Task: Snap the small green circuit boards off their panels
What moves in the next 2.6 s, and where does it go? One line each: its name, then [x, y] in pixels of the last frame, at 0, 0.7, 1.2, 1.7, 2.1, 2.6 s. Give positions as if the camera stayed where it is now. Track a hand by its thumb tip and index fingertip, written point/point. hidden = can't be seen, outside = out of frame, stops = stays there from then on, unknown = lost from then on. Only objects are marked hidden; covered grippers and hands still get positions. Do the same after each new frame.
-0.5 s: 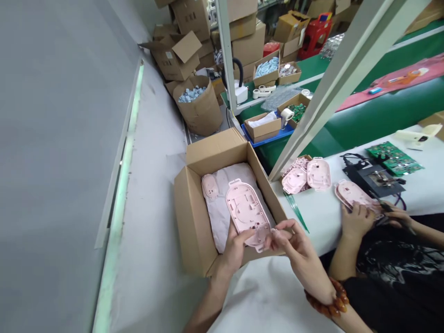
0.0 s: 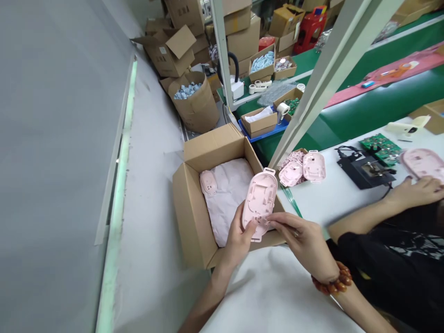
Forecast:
pink oval plastic shell: [259, 203] [261, 204] [262, 207] [266, 213] stops
left hand: [256, 219]/[248, 201] [257, 227]/[249, 202] [254, 230]/[248, 207] [255, 233]/[248, 212] [256, 235]/[251, 216] [254, 236]/[248, 215]
right hand: [273, 222]/[267, 222] [258, 221]/[254, 223] [259, 223]/[274, 204] [253, 230]/[268, 208] [256, 231]/[272, 207] [253, 233]/[268, 210]

